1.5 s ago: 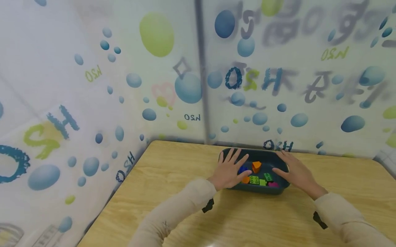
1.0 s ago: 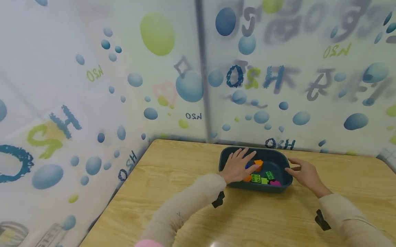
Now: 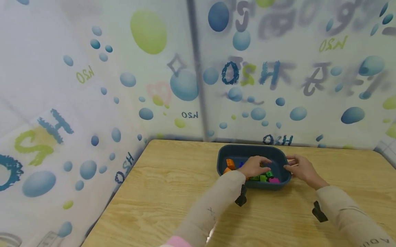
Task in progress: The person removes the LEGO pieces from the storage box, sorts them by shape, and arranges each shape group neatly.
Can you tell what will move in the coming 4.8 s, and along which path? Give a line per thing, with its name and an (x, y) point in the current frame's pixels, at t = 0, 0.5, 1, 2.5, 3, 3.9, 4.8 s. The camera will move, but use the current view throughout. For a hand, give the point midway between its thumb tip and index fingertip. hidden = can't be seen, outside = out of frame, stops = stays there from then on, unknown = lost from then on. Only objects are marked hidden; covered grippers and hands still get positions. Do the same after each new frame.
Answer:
green curved LEGO brick: (269, 175) (269, 174) (270, 173) (263, 171) (276, 188) (287, 208) (285, 207)
left hand: (268, 167) (270, 172) (269, 173) (263, 171) (275, 190) (287, 207) (285, 206)

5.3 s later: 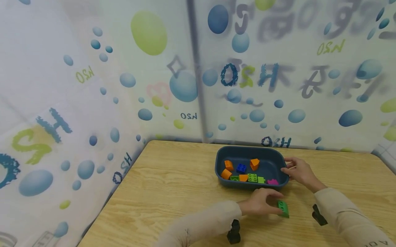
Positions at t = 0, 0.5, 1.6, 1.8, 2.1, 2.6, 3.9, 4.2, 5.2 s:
orange curved LEGO brick: (254, 164) (254, 164) (255, 163) (255, 163) (254, 164) (254, 165) (253, 169) (252, 168) (256, 173)
left hand: (280, 205) (268, 191) (255, 160) (255, 161) (254, 163) (253, 165) (252, 169) (251, 168) (255, 175)

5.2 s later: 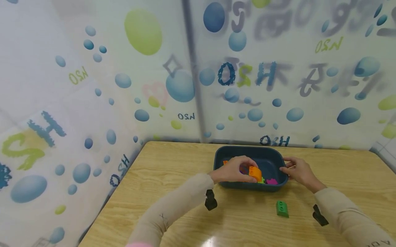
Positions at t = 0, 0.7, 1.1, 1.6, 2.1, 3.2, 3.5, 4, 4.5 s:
orange curved LEGO brick: (255, 174) (262, 203) (260, 205) stops
left hand: (254, 175) (261, 205) (260, 207) (259, 207) (259, 207) (233, 169) (231, 164) stops

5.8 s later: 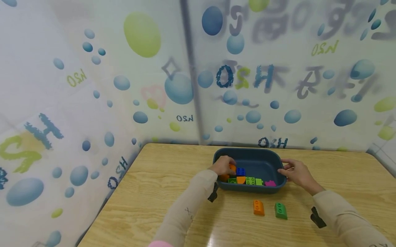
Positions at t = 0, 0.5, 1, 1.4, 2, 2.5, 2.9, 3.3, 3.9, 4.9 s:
orange curved LEGO brick: (233, 168) (233, 168) (229, 167) (232, 177) (237, 203) stops
left hand: (233, 170) (233, 170) (230, 168) (232, 179) (238, 206) (239, 207) (239, 206) (235, 205) (236, 205) (239, 185)

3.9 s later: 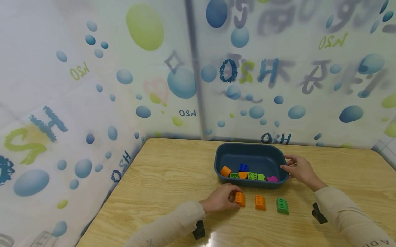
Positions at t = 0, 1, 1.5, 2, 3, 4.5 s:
left hand: (238, 200) (241, 180) (242, 170) (243, 174) (242, 172) (242, 170)

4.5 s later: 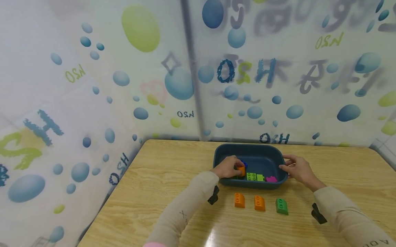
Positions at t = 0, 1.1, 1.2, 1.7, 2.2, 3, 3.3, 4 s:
orange curved LEGO brick: (241, 171) (240, 166) (238, 166) (233, 173) (224, 191) (221, 196) stops
left hand: (240, 171) (238, 167) (236, 168) (231, 175) (223, 191) (219, 196) stops

